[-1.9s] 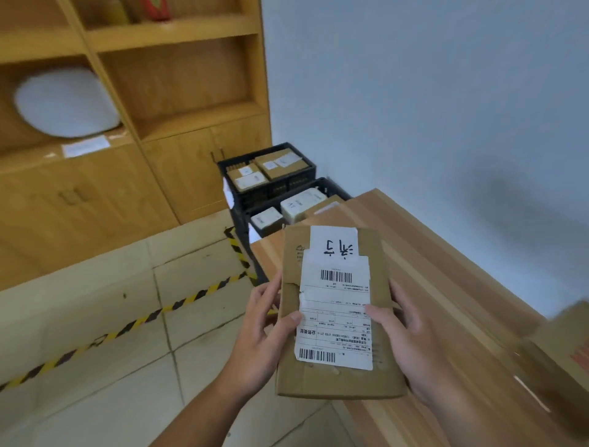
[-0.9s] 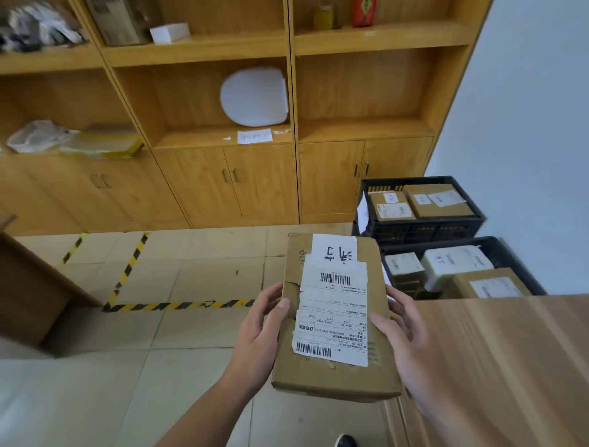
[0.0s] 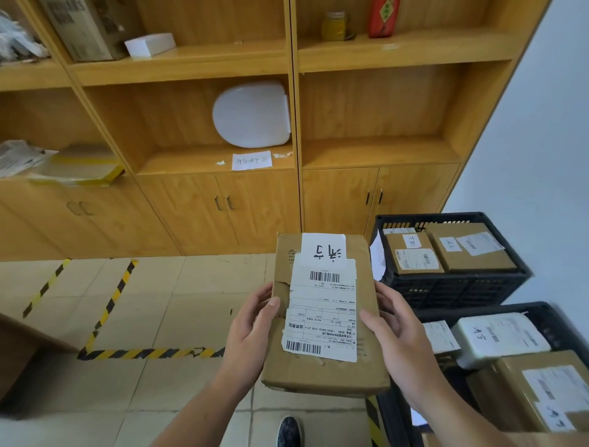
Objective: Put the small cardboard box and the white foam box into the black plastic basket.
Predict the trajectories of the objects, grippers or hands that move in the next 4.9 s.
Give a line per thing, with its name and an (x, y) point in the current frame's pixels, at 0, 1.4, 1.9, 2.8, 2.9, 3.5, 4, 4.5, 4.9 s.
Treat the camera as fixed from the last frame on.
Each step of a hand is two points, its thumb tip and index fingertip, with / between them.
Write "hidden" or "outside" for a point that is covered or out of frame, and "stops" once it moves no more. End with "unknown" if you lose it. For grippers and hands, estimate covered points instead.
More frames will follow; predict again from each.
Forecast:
flat cardboard box with torn shipping label: (324, 312) (476, 328) (487, 386) (461, 402) (457, 405) (471, 387) (479, 391) (487, 395) (487, 395)
left hand: (273, 296)/(281, 279) (476, 289)/(481, 281) (481, 353)/(497, 336) (442, 382)/(472, 375) (437, 387)/(465, 382) (462, 369)/(486, 377) (559, 354)/outside outside outside
right hand: (360, 306)/(368, 277) (498, 327)/(531, 334) (509, 387)/(536, 413) (472, 402)/(507, 425) (459, 402)/(492, 422) (468, 394)/(479, 393) (576, 379)/outside outside unknown

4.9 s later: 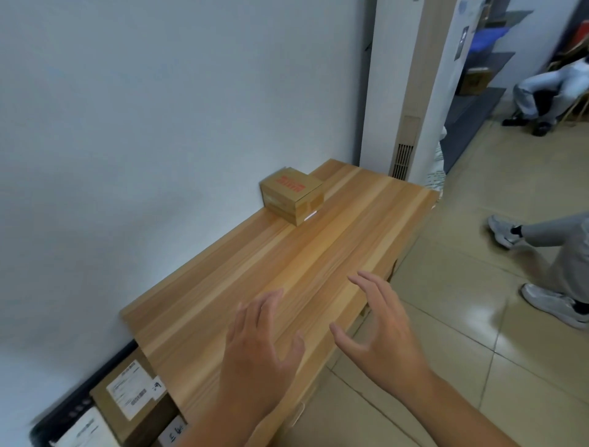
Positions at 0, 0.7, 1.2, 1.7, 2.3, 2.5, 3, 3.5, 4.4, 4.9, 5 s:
cardboard box with red MAKEUP print: (293, 194) (293, 194) (293, 194) (293, 194) (294, 195) (298, 188) (309, 180) (305, 189) (316, 227) (392, 333) (420, 364)
left hand: (303, 332)/(280, 286) (363, 244)/(342, 224) (344, 199)/(326, 187) (322, 190)/(307, 181) (313, 203)/(293, 199) (318, 196)/(294, 188) (321, 191)/(289, 174) (308, 176)/(284, 183) (352, 209)/(321, 224) (483, 331)/(474, 371) (523, 358)/(522, 413)
right hand: (332, 326)/(348, 276) (384, 243)/(387, 213) (363, 199)/(362, 176) (341, 188)/(334, 170) (321, 196)/(316, 183) (320, 184)/(317, 174) (327, 149)/(320, 150) (330, 179)/(319, 150) (320, 193)/(307, 185) (398, 284)/(371, 288) (424, 306)/(390, 317)

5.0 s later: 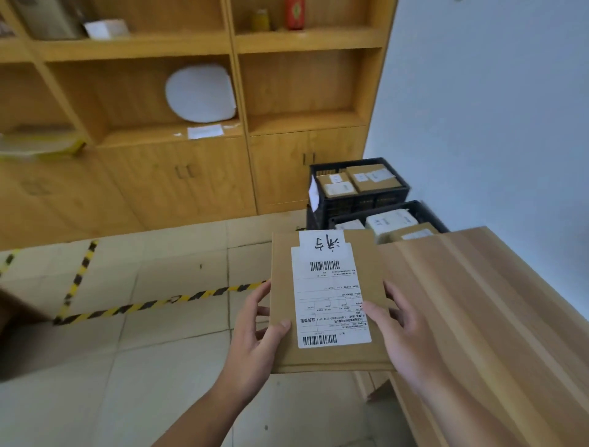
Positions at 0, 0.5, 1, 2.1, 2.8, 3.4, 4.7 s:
cardboard box with red MAKEUP print: (329, 300) (276, 267) (281, 209) (233, 152) (287, 131) (339, 144) (378, 218)
left hand: (286, 322)/(274, 280) (230, 277)/(223, 250) (251, 212)/(242, 195) (202, 144)/(201, 134) (267, 115)/(268, 111) (323, 125)/(327, 119) (370, 202)/(379, 198)
right hand: (364, 303)/(370, 274) (302, 262)/(301, 241) (305, 201)/(308, 190) (246, 141)/(252, 138) (300, 126)/(304, 120) (347, 133)/(359, 135) (389, 216)/(405, 229)

